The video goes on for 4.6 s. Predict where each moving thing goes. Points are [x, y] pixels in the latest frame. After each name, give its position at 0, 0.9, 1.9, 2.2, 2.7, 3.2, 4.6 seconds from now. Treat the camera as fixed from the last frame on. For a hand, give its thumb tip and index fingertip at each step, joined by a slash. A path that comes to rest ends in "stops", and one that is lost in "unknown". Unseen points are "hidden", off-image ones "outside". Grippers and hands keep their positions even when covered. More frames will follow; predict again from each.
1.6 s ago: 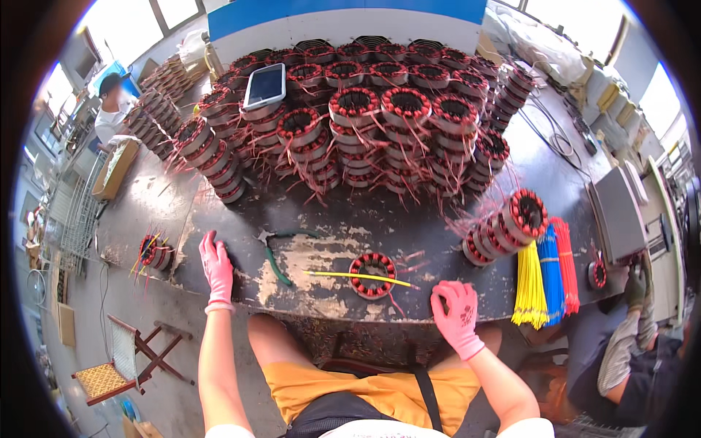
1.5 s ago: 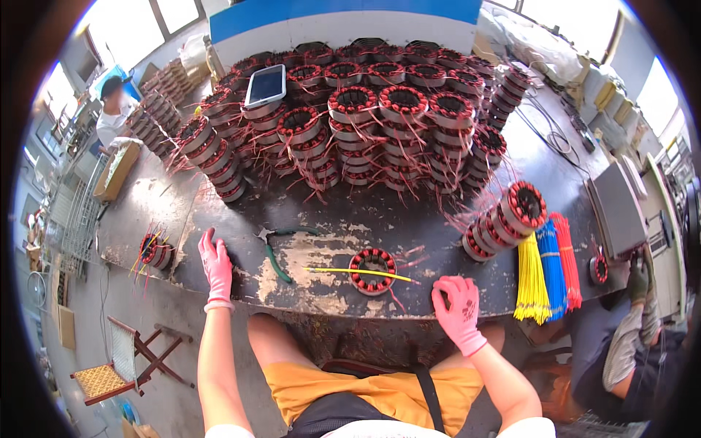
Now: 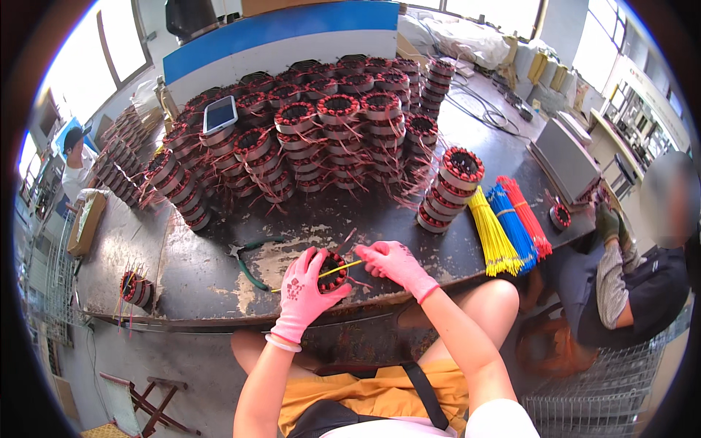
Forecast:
ring stator with red windings: [326, 274] [310, 275] [330, 270] [332, 277] stops
thin yellow sleeve: [326, 273] [312, 285] stops
thin blue sleeve: hidden hidden hidden hidden [354, 251] [297, 290] [326, 278]
left hand: [344, 289]/[322, 252] [324, 288]/[317, 251] [344, 280]/[331, 246] [345, 292]/[327, 254] [368, 305]/[361, 262] outside [320, 290]/[330, 266]
right hand: [359, 247]/[365, 260] [518, 252]/[524, 253] [532, 243]/[539, 236] [535, 251]/[543, 253] [431, 291]/[430, 291] [363, 303]/[364, 299] [642, 364]/[634, 338]

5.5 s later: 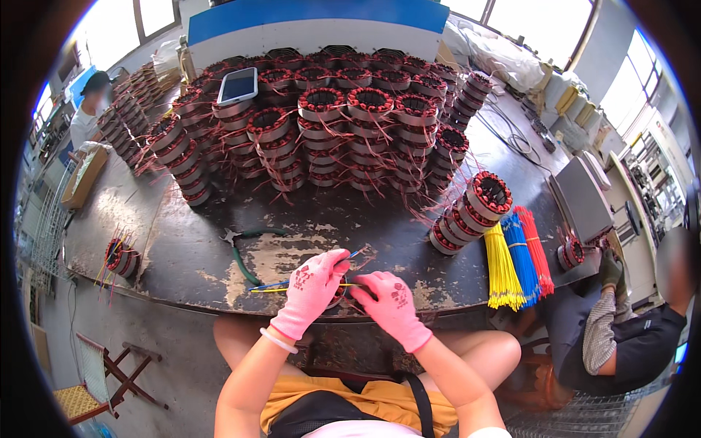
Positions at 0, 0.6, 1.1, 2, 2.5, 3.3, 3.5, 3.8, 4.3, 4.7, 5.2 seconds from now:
thin blue sleeve: [301, 278] [300, 285] [303, 278] [312, 290] [309, 289] stops
left hand: [344, 266]/[343, 251] [341, 277]/[342, 264] [344, 287]/[350, 275] [359, 291]/[359, 282] [355, 291]/[359, 285] [356, 291]/[359, 288] stops
right hand: [355, 293]/[360, 283] [356, 279]/[354, 273] [368, 285]/[365, 278] [370, 276]/[368, 278] [370, 291]/[367, 277] [370, 283]/[371, 291] [373, 289]/[380, 278] [373, 290]/[368, 297] [372, 287]/[373, 288] [374, 293]/[370, 299] [386, 281]/[385, 293]

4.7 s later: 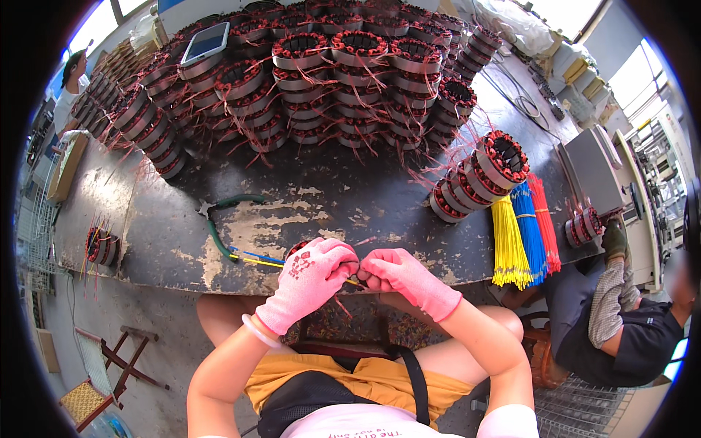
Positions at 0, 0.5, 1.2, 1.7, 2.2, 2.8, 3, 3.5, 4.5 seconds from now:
left hand: [347, 267]/[350, 263] [343, 271]/[348, 266] [371, 261]/[366, 254] [227, 326]/[217, 307] outside outside outside outside unknown
right hand: [365, 267]/[361, 272] [379, 253]/[378, 267] [468, 412]/[546, 385] [166, 370]/[140, 350] [89, 409]/[87, 401] unknown

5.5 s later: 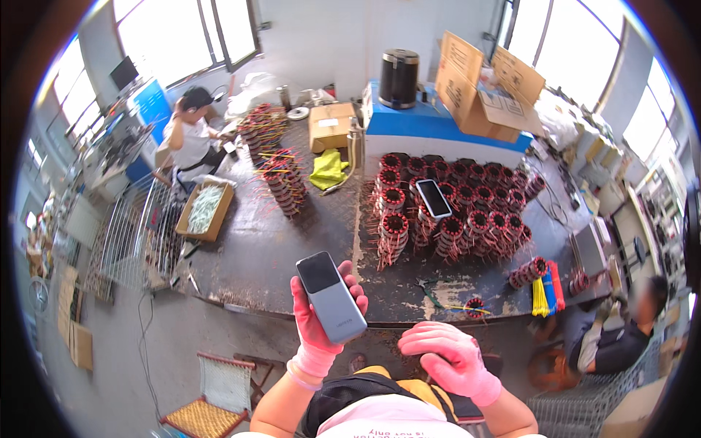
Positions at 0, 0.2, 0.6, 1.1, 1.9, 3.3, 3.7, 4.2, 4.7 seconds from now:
gray power bank: [331, 298] [335, 281] [379, 256] [452, 221] [465, 211] hidden hidden hidden [510, 174]
white charging cable: hidden hidden hidden hidden hidden hidden hidden [590, 137] [569, 153]
left hand: [290, 277]/[346, 263] [302, 259]/[352, 251] [333, 232]/[387, 233] [413, 194]/[449, 200] [488, 226]/[443, 180] [422, 230]/[430, 236] [426, 217]/[434, 223] unknown
right hand: [425, 361]/[407, 349] [431, 347]/[420, 332] [417, 297]/[401, 289] [467, 246]/[442, 249] [465, 253]/[465, 227] [476, 80]/[474, 79] [506, 60]/[506, 62] [615, 111]/[610, 105] [545, 169]/[538, 167]

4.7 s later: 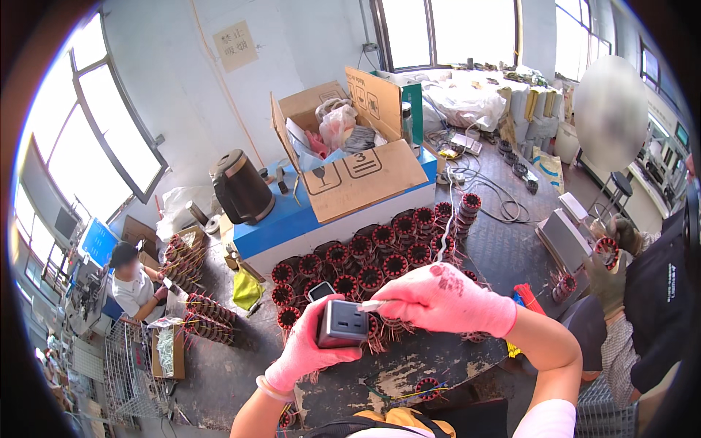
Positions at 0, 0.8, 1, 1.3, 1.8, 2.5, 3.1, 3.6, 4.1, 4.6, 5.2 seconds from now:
gray power bank: [342, 324] [341, 348] [342, 347] [341, 347] [344, 346] [345, 368] [338, 370] [340, 370] [337, 361] [353, 350] [366, 328]
white charging cable: [446, 235] [423, 255] [430, 255] [427, 253] [420, 255] [415, 258] [416, 264] [422, 265] [391, 266] [406, 265] [408, 263]
left hand: [358, 356]/[337, 295] [353, 370]/[336, 315] [355, 367]/[337, 316] [354, 366]/[336, 317] [360, 379]/[343, 317] [333, 341]/[357, 336] [344, 390]/[342, 342] [346, 389]/[343, 342] [302, 332]/[353, 327] [321, 313]/[361, 317] [336, 303]/[361, 299]
right hand: [385, 310]/[379, 301] [381, 354]/[398, 344] [385, 355]/[398, 346] [386, 355]/[394, 347] [375, 349]/[388, 339] [372, 336]/[382, 333] [371, 356]/[383, 347] [368, 365]/[385, 351] [380, 326]/[385, 317] [378, 363]/[374, 324] [375, 345]/[378, 304]

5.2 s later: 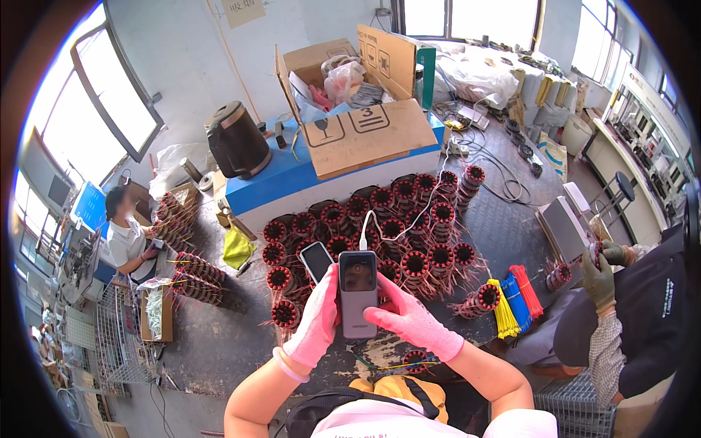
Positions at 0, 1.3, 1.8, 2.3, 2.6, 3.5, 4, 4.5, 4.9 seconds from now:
gray power bank: [358, 295] [366, 300] [422, 205] [362, 54] [351, 95] [366, 108] [374, 102] [378, 102] [365, 103]
white charging cable: [407, 228] [437, 204] hidden hidden hidden hidden hidden hidden hidden
left hand: [327, 266]/[354, 264] [351, 270]/[370, 270] [315, 263]/[336, 255] [318, 321]/[338, 310] [310, 349]/[325, 338] [233, 375]/[244, 366] [246, 381]/[250, 367] [254, 370]/[259, 359] [256, 368]/[261, 358]
right hand: [367, 315]/[372, 270] [397, 308]/[362, 247] [453, 200]/[435, 166] [378, 70]/[387, 40] [361, 105]/[369, 78] [372, 123]/[370, 99] [387, 114]/[372, 92] [395, 111]/[373, 96] [382, 105]/[361, 90]

